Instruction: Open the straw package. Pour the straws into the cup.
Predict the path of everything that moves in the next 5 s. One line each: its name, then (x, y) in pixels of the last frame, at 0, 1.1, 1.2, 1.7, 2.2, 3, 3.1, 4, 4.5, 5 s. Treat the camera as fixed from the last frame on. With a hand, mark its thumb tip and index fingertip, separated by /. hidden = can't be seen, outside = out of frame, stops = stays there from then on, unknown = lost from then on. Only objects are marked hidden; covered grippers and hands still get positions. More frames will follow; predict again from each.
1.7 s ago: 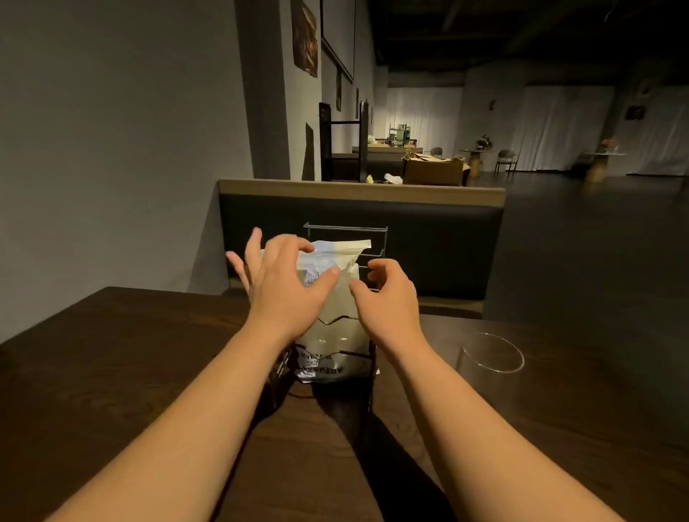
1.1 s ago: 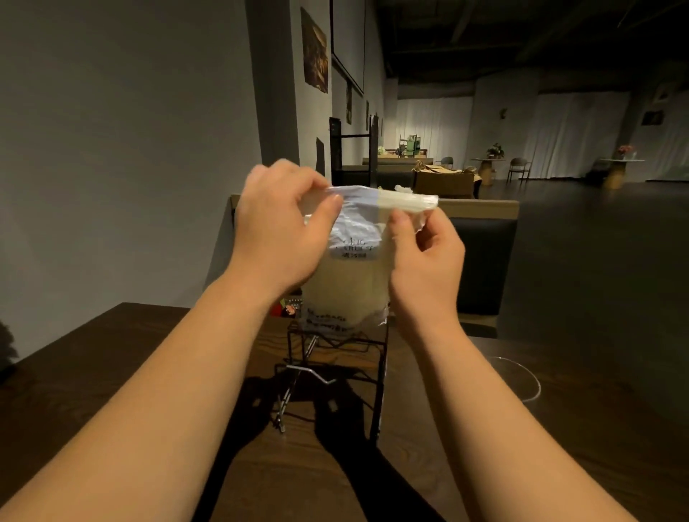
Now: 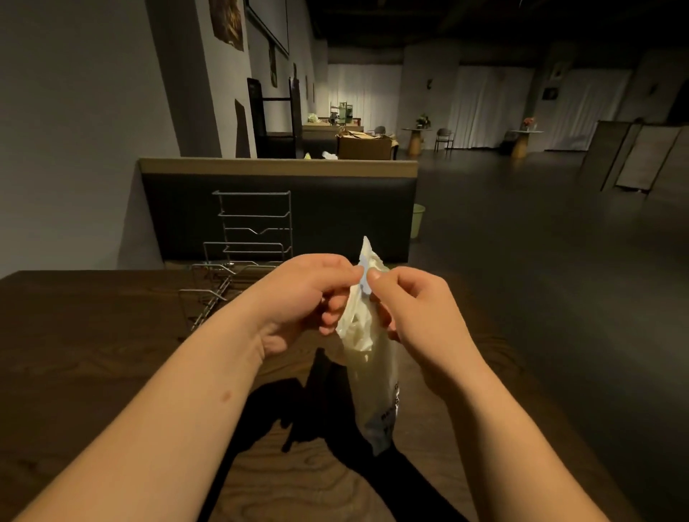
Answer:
plastic straw package: (370, 350) (379, 346) (384, 342) (406, 335) (444, 340) (459, 317) (459, 311) (438, 315) (432, 304) (421, 299)
clear cup: (369, 304) (369, 304) (369, 304) (369, 304) (369, 304) (369, 304) (369, 304) (355, 316) (341, 333) (343, 338)
left hand: (366, 270)/(365, 291) (380, 282)/(374, 312) (378, 278)/(371, 304) (365, 294)/(367, 292) (395, 311)/(407, 295) (358, 293)/(348, 276) (376, 309)/(342, 271) (369, 346)/(357, 276) (352, 354)/(339, 291) (350, 357)/(340, 294)
right hand: (371, 268)/(373, 304) (385, 283)/(400, 304) (393, 281)/(407, 300) (428, 282)/(435, 308) (413, 386)/(437, 295) (443, 347)/(459, 291) (442, 341)/(462, 287) (427, 348)/(446, 283) (430, 331)/(430, 273) (419, 331)/(394, 267)

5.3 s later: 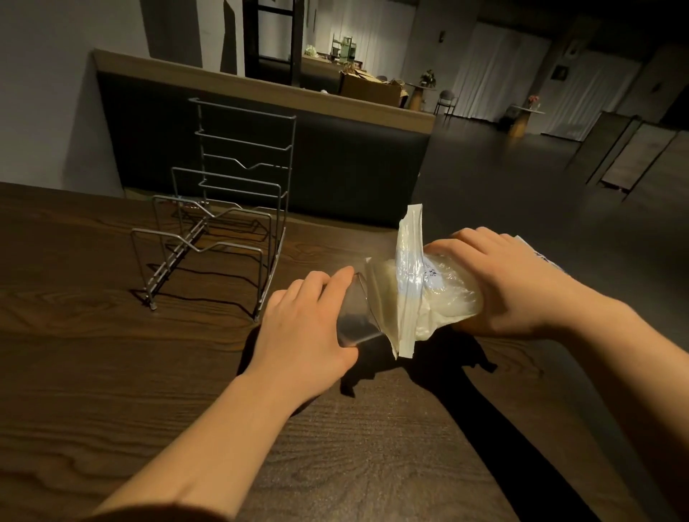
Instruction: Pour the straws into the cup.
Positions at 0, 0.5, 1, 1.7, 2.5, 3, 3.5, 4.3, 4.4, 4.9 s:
plastic straw package: (458, 287) (458, 289) (459, 297) (452, 293) (440, 282) (451, 265) (457, 264) (451, 229) (455, 235) (459, 293)
large bundle of translucent straws: hidden (426, 296) (431, 304) (426, 300) (419, 294) (414, 283) (399, 291) (379, 282) (377, 282) (369, 307)
left hand: (358, 340)/(352, 260) (365, 342)/(353, 260) (364, 345)/(350, 260) (363, 349)/(355, 265) (359, 347)/(354, 267) (361, 344)/(347, 264) (361, 344)/(353, 263) (379, 344)/(344, 259) (376, 341)/(344, 258) (358, 345)/(348, 261)
right hand: (447, 327)/(426, 245) (449, 336)/(430, 251) (450, 342)/(426, 258) (445, 333)/(419, 253) (438, 334)/(407, 245) (438, 328)/(401, 223) (448, 321)/(404, 227) (444, 289)/(400, 211) (447, 289)/(404, 215) (441, 330)/(419, 261)

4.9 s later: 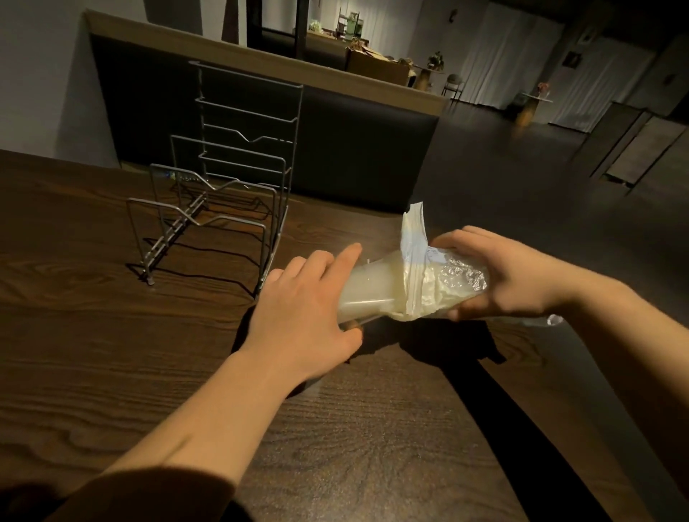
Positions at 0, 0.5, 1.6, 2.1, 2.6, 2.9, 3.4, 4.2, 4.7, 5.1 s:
plastic straw package: (468, 278) (465, 275) (488, 252) (483, 238) (457, 222) (459, 220) (459, 211) (442, 156) (429, 167) (430, 168)
clear cup: (340, 299) (345, 303) (332, 305) (327, 299) (316, 293) (318, 293) (331, 297) (332, 304) (331, 304) (332, 312)
large bundle of translucent straws: (375, 288) (375, 294) (372, 283) (364, 278) (351, 268) (351, 268) (358, 275) (352, 270) (349, 270) (354, 274)
left hand: (363, 327)/(355, 240) (361, 336)/(363, 247) (385, 331)/(360, 239) (374, 296)/(350, 262) (356, 279)/(336, 247) (371, 294)/(337, 252) (383, 323)/(341, 248) (354, 318)/(313, 247) (349, 318)/(295, 241) (361, 321)/(337, 259)
right hand: (449, 315)/(428, 243) (445, 315)/(418, 233) (463, 280)/(442, 222) (460, 273)/(430, 209) (432, 251)/(416, 193) (433, 251)/(419, 194) (417, 262)/(388, 187) (405, 249)/(319, 189) (392, 242)/(314, 192) (398, 238)/(322, 188)

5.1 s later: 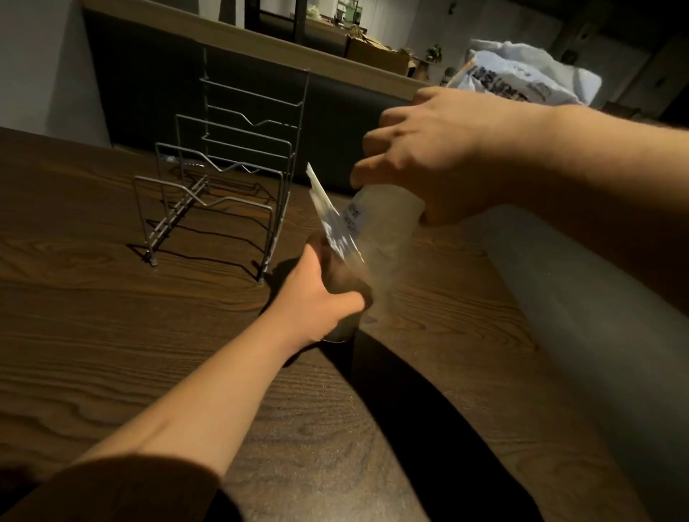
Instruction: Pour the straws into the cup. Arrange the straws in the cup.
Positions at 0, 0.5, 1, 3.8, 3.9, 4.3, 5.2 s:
plastic straw package: (441, 156) (438, 169) (472, 155) hidden hidden hidden (492, 212)
clear cup: (340, 295) (350, 314) (356, 317) hidden hidden hidden (376, 319)
large bundle of translucent straws: (363, 258) (363, 272) (373, 277) hidden hidden hidden (372, 279)
left hand: (369, 303)/(344, 244) (370, 308)/(352, 264) (376, 318)/(367, 263) unknown
right hand: (407, 224)/(335, 173) (408, 219)/(341, 170) (439, 213)/(369, 154) unknown

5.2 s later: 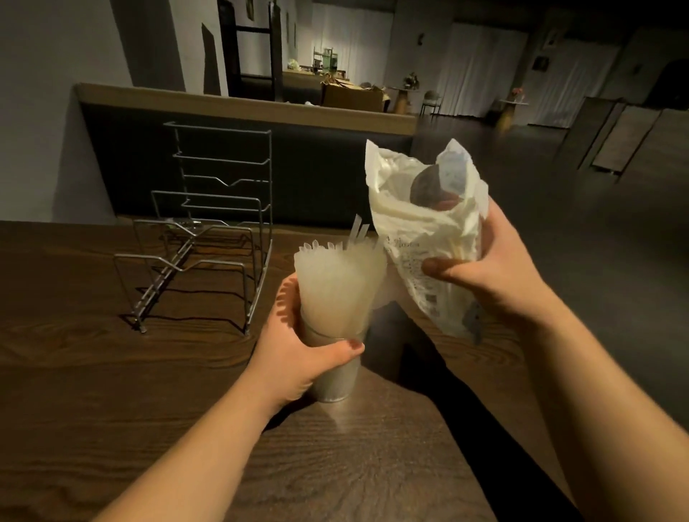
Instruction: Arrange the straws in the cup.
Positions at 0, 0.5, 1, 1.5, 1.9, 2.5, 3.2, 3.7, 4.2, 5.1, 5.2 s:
plastic straw package: (431, 237) (436, 282) (442, 334) (490, 319) (562, 282) (479, 349) (450, 334) (456, 357) stops
large bundle of translucent straws: (337, 314) (321, 313) (319, 309) (327, 309) stops
small bunch of translucent straws: hidden hidden hidden hidden (400, 304) (369, 368) (302, 348) (417, 313) (476, 193) (409, 181) (395, 218)
left hand: (361, 351)/(321, 272) (351, 341)/(318, 289) (353, 346)/(317, 288) (408, 363)/(410, 346) (430, 368)/(445, 326) (404, 378)/(405, 372) (270, 346)/(264, 376) (359, 360)/(367, 391) (289, 294)/(296, 282) (326, 312)/(313, 265) (323, 311)/(309, 267)

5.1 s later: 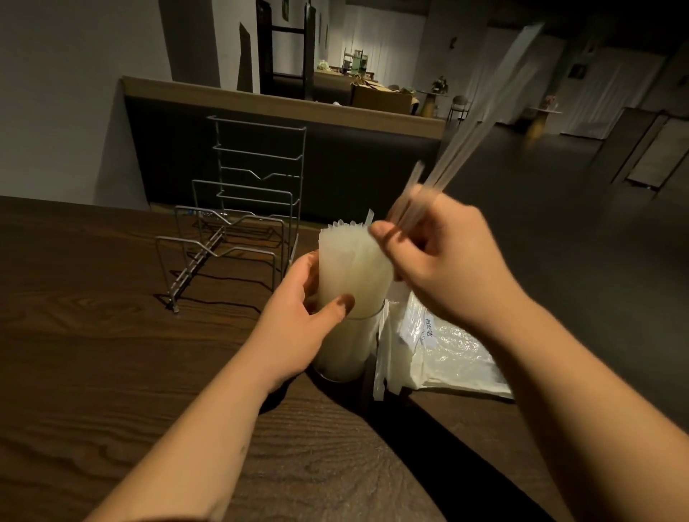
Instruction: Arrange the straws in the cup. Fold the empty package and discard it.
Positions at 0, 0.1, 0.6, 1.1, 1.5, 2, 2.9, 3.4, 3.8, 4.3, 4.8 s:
plastic straw package: (468, 355) (468, 355) (468, 355) (468, 355) (468, 355) (468, 355) (468, 355) (468, 355) (468, 355) (468, 355) (489, 366)
clear cup: (348, 341) (348, 341) (348, 341) (351, 329) (351, 328) (347, 334) (345, 329) (344, 324) (351, 328) (349, 320) (342, 310)
large bundle of translucent straws: (352, 295) (351, 294) (355, 291) (362, 291) (355, 299) (348, 290) (347, 289) (344, 284) (355, 287) (353, 280) (343, 273)
small bunch of translucent straws: (444, 172) (426, 209) (393, 283) hidden hidden hidden hidden hidden hidden hidden hidden
left hand: (348, 300)/(339, 254) (346, 299)/(335, 256) (346, 297)/(337, 255) (388, 351)/(340, 273) (391, 339)/(340, 270) (373, 344)/(341, 292) (371, 340)/(336, 276) (375, 335)/(336, 286) (374, 339)/(345, 294) (369, 324)/(331, 289) (356, 316)/(318, 284)
right hand: (372, 224)/(382, 230) (361, 243)/(375, 249) (334, 305)/(364, 301) (408, 236)/(426, 237) (288, 232)/(293, 189) (398, 194)/(367, 193) (409, 190)/(365, 194) (390, 209)/(366, 196) (417, 196)/(380, 193) (434, 307)/(430, 301) (407, 335)/(424, 306)

